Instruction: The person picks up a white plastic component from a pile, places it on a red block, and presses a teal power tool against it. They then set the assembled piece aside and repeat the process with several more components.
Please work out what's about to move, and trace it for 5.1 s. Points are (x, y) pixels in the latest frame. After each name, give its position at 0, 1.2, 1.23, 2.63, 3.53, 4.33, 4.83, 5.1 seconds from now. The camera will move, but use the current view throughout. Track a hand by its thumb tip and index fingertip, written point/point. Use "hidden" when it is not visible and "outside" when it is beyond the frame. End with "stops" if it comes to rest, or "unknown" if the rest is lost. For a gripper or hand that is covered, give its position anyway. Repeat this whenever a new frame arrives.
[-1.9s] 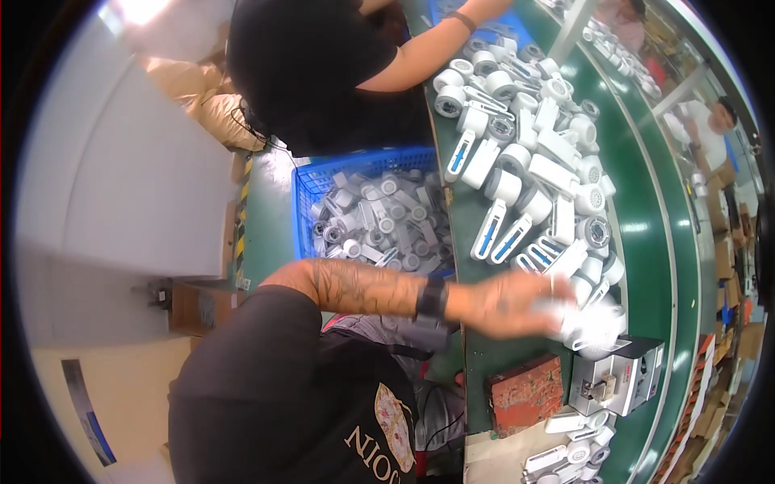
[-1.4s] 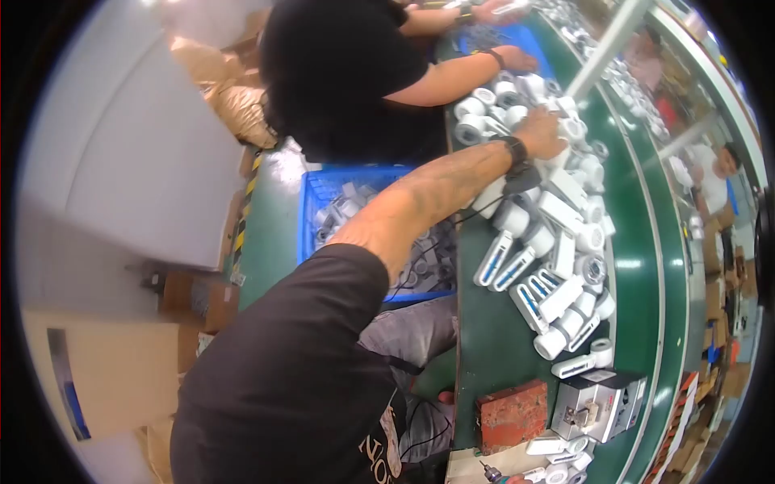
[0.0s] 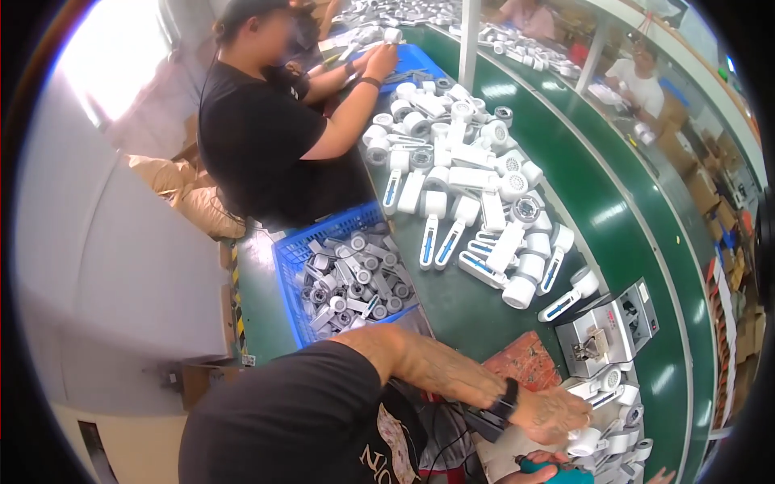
teal electric screwdriver: (559, 473) (646, 358) (646, 358) (639, 384) (598, 433) (585, 462) outside outside
white plastic handheld fan body: (579, 440) (532, 393) (534, 393) (542, 402) (539, 399) (526, 415) (456, 106) hidden
left hand: (557, 438)/(577, 425) (528, 406)/(550, 392) (528, 406)/(550, 393) (528, 403)/(548, 388) (530, 397)/(545, 390) (516, 414)/(536, 401) (446, 127)/(454, 110) (530, 195)/(536, 190)
right hand: (553, 459)/(547, 450) (643, 337)/(630, 331) (641, 339)/(629, 333) (635, 363)/(624, 354) (598, 422)/(593, 402) (593, 455)/(586, 433) outside/(561, 471) outside/(536, 462)

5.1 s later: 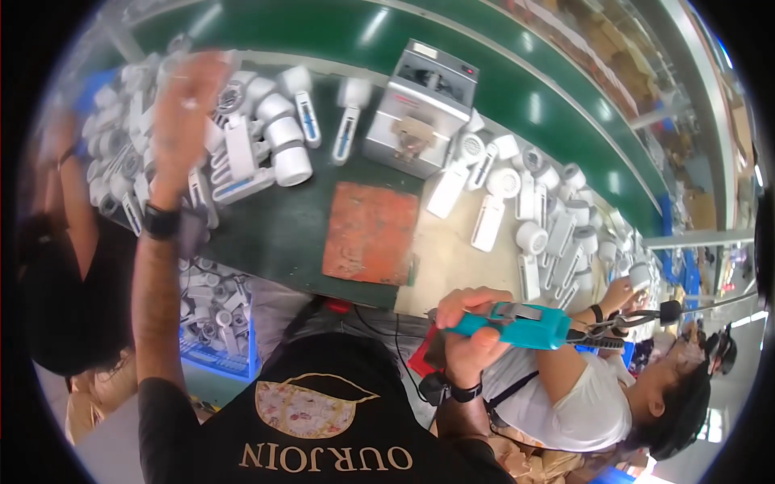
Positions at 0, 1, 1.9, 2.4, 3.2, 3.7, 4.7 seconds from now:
teal electric screwdriver: (511, 325) (517, 338) (515, 246) (501, 234) (501, 236) (502, 232) (482, 105)
white plastic handheld fan body: (494, 207) (510, 235) (413, 239) (402, 242) (403, 242) (402, 244) (398, 230)
left hand: (219, 85)/(225, 74) (493, 241)/(491, 219) (408, 256)/(414, 230) (406, 257)/(411, 230) (406, 256)/(404, 234) (404, 258)/(400, 235) (414, 245)/(416, 213)
right hand: (495, 342)/(474, 297) (490, 340)/(483, 305) (516, 254)/(472, 208) (495, 237)/(462, 196) (490, 240)/(459, 192) (490, 236)/(457, 190) (455, 92)/(441, 98)

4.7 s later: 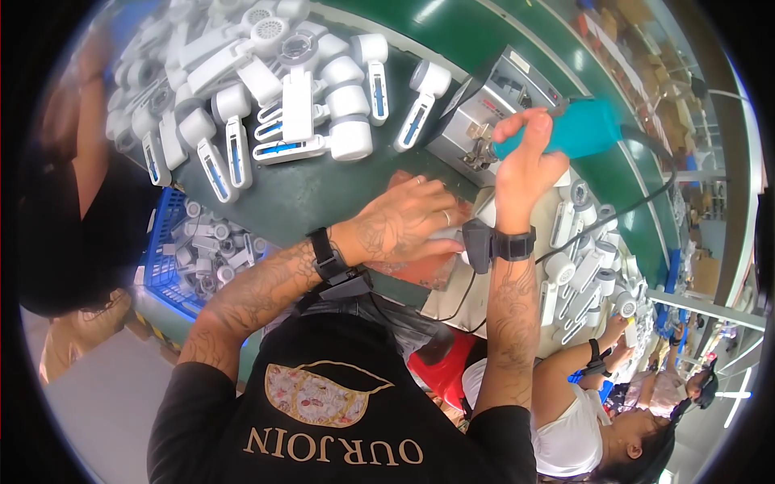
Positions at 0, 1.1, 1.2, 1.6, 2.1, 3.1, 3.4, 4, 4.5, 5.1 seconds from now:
teal electric screwdriver: (563, 133) (556, 221) (557, 215) (566, 138) (567, 264) (570, 305) (569, 341) (534, 354) (532, 366) (568, 327)
white plastic handheld fan body: (453, 237) (460, 240) (460, 237) (451, 233) (460, 237) (460, 281) (243, 46) hidden hidden hidden
white plastic handheld fan body: hidden hidden hidden hidden hidden hidden hidden hidden (544, 236) (475, 252)
left hand: (456, 249)/(463, 217) (449, 247)/(457, 215) (451, 247)/(457, 214) (442, 232)/(460, 217) (448, 241)/(460, 220) (436, 279)/(452, 263) (227, 92)/(222, 71) (496, 201)/(510, 182) (549, 248)/(535, 223) (461, 253)/(470, 232)
right hand: (542, 113)/(522, 111) (537, 206)/(514, 206) (534, 197)/(512, 198) (550, 111)/(527, 110) (567, 253)/(538, 217) (574, 303)/(553, 266) (584, 359)/(566, 318) (511, 365)/(500, 318) (509, 379)/(504, 331) (562, 333)/(534, 289)

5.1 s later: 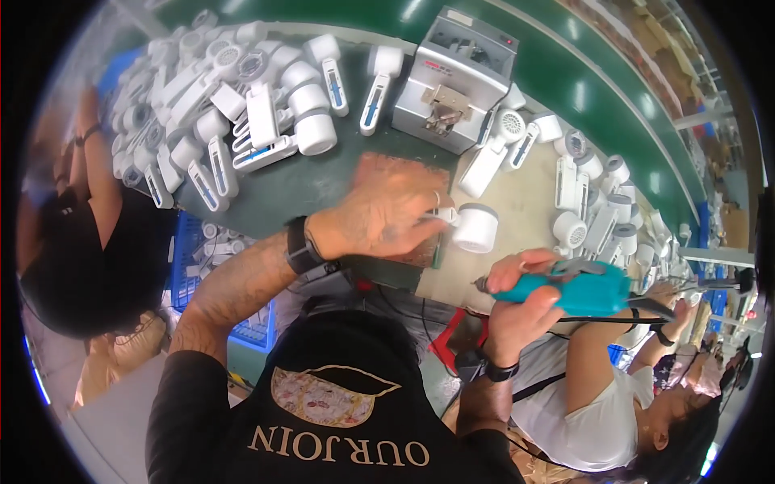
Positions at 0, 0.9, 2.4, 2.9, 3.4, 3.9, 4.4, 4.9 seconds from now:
teal electric screwdriver: (567, 288) (502, 83) (506, 75) (534, 192) (525, 184) (577, 285) (567, 312) (545, 340)
white plastic handheld fan body: (455, 221) (435, 200) (430, 202) (437, 201) (438, 201) (362, 155) hidden hidden
white plastic handheld fan body: (492, 155) (492, 155) (492, 155) (492, 155) (492, 155) (492, 155) (492, 155) (498, 131)
left hand: (440, 224)/(446, 201) (425, 215)/(435, 182) (426, 214)/(438, 183) (424, 208)/(438, 181) (424, 206)/(440, 179) (331, 182)/(329, 148) (170, 59)/(168, 49) (491, 161)/(501, 148)
right hand: (556, 295)/(524, 250) (476, 70)/(458, 81) (475, 59)/(460, 71) (510, 172)/(490, 160) (490, 173)/(476, 175) (639, 312)/(607, 255) (557, 315)/(539, 269) (524, 353)/(517, 296)

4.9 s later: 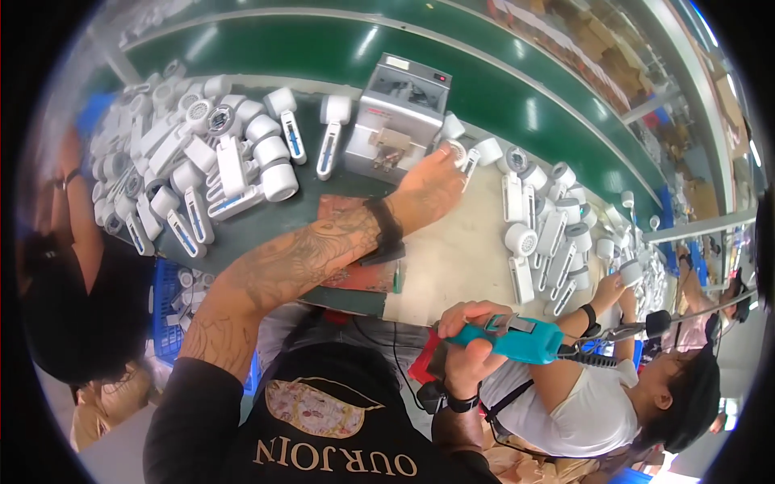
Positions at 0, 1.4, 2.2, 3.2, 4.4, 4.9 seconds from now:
teal electric screwdriver: (506, 338) (527, 241) (449, 129) (465, 180) (468, 209) (464, 204)
white plastic handheld fan body: (446, 160) (401, 237) (397, 234) (397, 235) (397, 234) (390, 228)
left hand: (442, 188)/(450, 175) (385, 240)/(383, 225) (389, 246)/(391, 217) (392, 246)/(392, 216) (386, 242)/(392, 219) (387, 237)/(393, 211)
right hand: (485, 350)/(475, 304) (513, 229)/(484, 209) (418, 116)/(405, 129) (434, 168)/(425, 179) (442, 199)/(431, 194) (438, 201)/(430, 207)

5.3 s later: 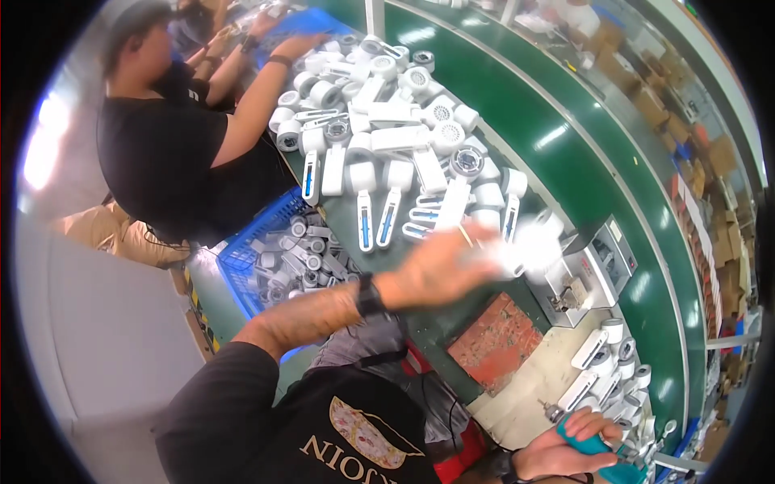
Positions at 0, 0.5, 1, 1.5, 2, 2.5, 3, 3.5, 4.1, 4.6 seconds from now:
teal electric screwdriver: (599, 451) (571, 440) (552, 465) (581, 440) (640, 326) (622, 320) (604, 356) (620, 335) (616, 361) (597, 378)
white plastic handheld fan body: (597, 344) (597, 344) (599, 336) (557, 372) (531, 358) stops
left hand: (492, 267)/(493, 236) (417, 73)/(425, 54) (602, 347)/(600, 330) (542, 376)/(548, 360) (517, 362)/(536, 343) (517, 355)/(536, 338) (518, 358)/(537, 341) (519, 356)/(536, 339) stops
right hand: (612, 461)/(604, 428) (560, 439)/(556, 409) (537, 465)/(541, 435) (576, 442)/(572, 407) (642, 308)/(623, 294) (615, 301)/(599, 294) (599, 342)/(582, 333) (618, 316)/(602, 306) (613, 347)/(597, 330) (589, 369)/(577, 351)

